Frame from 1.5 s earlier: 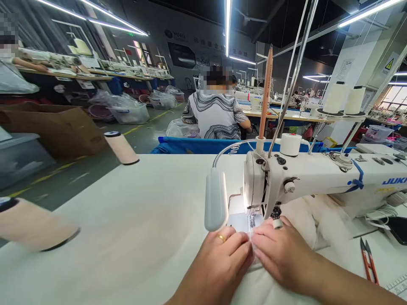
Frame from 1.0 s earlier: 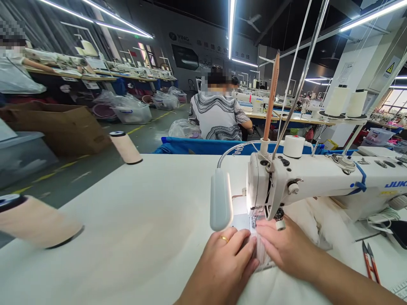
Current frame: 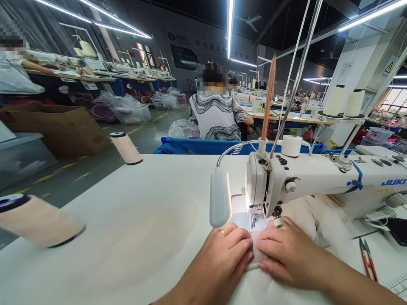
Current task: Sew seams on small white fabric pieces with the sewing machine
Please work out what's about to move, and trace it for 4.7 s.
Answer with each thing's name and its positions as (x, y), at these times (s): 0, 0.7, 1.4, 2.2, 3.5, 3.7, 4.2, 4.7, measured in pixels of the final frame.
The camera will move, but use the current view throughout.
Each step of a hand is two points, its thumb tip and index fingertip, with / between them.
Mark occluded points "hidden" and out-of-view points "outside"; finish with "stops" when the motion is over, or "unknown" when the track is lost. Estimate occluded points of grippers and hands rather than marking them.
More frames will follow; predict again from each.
sheer white fabric piece: (256, 252) (256, 248) (256, 246) (257, 241) (255, 245) (255, 244) (255, 242) (253, 238)
right hand: (260, 260)/(265, 258) (263, 248)/(262, 250) (264, 241)/(261, 244) (267, 236)/(257, 230) (268, 245)/(260, 249) (270, 247)/(264, 253) (268, 251)/(258, 252) (268, 249)/(256, 251)

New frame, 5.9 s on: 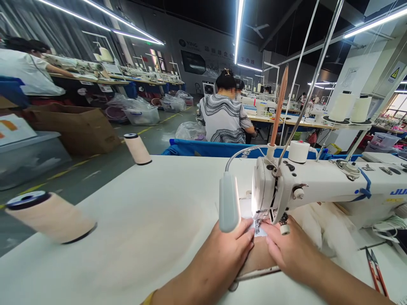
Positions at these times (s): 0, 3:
sheer white fabric piece: (259, 232) outside
left hand: (246, 236)/(255, 238) outside
right hand: (270, 238)/(260, 232) outside

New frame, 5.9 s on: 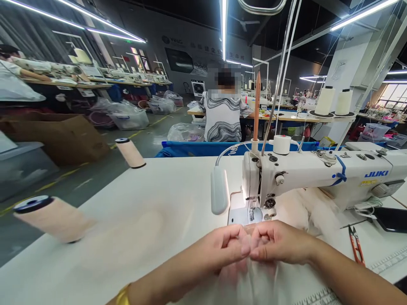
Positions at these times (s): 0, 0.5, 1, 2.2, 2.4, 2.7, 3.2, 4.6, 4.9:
sheer white fabric piece: (251, 267) (250, 259) (249, 261) (251, 255) (255, 257) (257, 253) (257, 246) (252, 228) (251, 227)
left hand: (254, 249)/(242, 260) (253, 242)/(245, 259) (251, 240)/(242, 254) (246, 237)/(246, 244) (245, 237)/(249, 253) (247, 238)/(250, 249) (246, 237)/(254, 233) unknown
right hand: (245, 263)/(257, 253) (247, 250)/(251, 244) (249, 244)/(253, 247) (259, 235)/(254, 232) (259, 229)/(253, 229) (262, 233)/(255, 240) (265, 231)/(256, 233) (262, 223)/(260, 231) (261, 222)/(262, 231)

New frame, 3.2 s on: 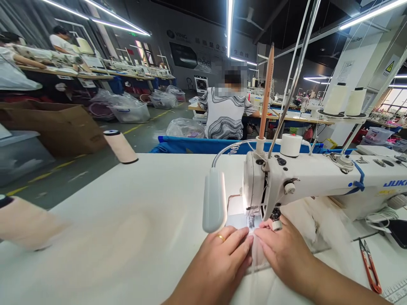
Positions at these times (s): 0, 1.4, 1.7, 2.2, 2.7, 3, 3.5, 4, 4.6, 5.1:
sheer white fabric piece: (257, 258) (253, 239) (252, 238) (252, 238) (253, 238) (253, 240) (254, 252) (252, 249) (253, 246) (253, 244)
right hand: (266, 240)/(256, 242) (264, 233)/(262, 242) (264, 232)/(264, 243) (264, 232)/(266, 244) (265, 232)/(265, 242) (265, 235)/(267, 247) (253, 290)/(263, 280) (258, 268)/(261, 264) (263, 257)/(261, 258) (264, 254)/(262, 261)

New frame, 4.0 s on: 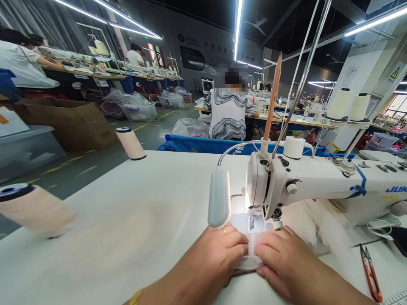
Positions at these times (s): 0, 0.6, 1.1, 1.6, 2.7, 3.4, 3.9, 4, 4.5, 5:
sheer white fabric piece: (252, 249) (253, 246) (253, 244) (254, 237) (254, 231) (253, 234) (253, 235) (252, 235) (252, 237) (253, 239)
left hand: (236, 249)/(249, 262) (236, 251)/(248, 264) (241, 252)/(246, 270) (239, 242)/(249, 251) (236, 233)/(248, 241) (238, 234)/(251, 242) (239, 234)/(246, 246) (240, 234)/(244, 247) (238, 238)/(243, 254) (237, 242)/(252, 246)
right hand: (257, 269)/(261, 265) (262, 258)/(261, 259) (264, 255)/(262, 261) (262, 247)/(260, 248) (271, 235)/(259, 234) (272, 242)/(262, 245) (271, 241)/(260, 245) (270, 242)/(260, 246) (270, 246)/(264, 254) (269, 247)/(257, 249)

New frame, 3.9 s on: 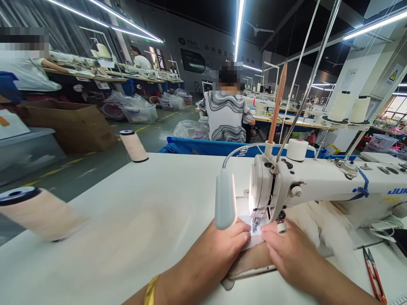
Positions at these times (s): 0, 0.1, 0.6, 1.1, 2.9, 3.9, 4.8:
sheer white fabric piece: (256, 237) (255, 237) (255, 239) (256, 241) (255, 239) (255, 237) (258, 247)
left hand: (242, 236)/(249, 248) (243, 237)/(247, 249) (241, 240)/(246, 256) (240, 245)/(255, 248) (242, 242)/(255, 248) unknown
right hand: (274, 244)/(263, 248) (273, 244)/(263, 248) (273, 248)/(267, 256) (272, 249)/(260, 251) (272, 250)/(258, 248) (269, 244)/(254, 239) (277, 249)/(273, 257)

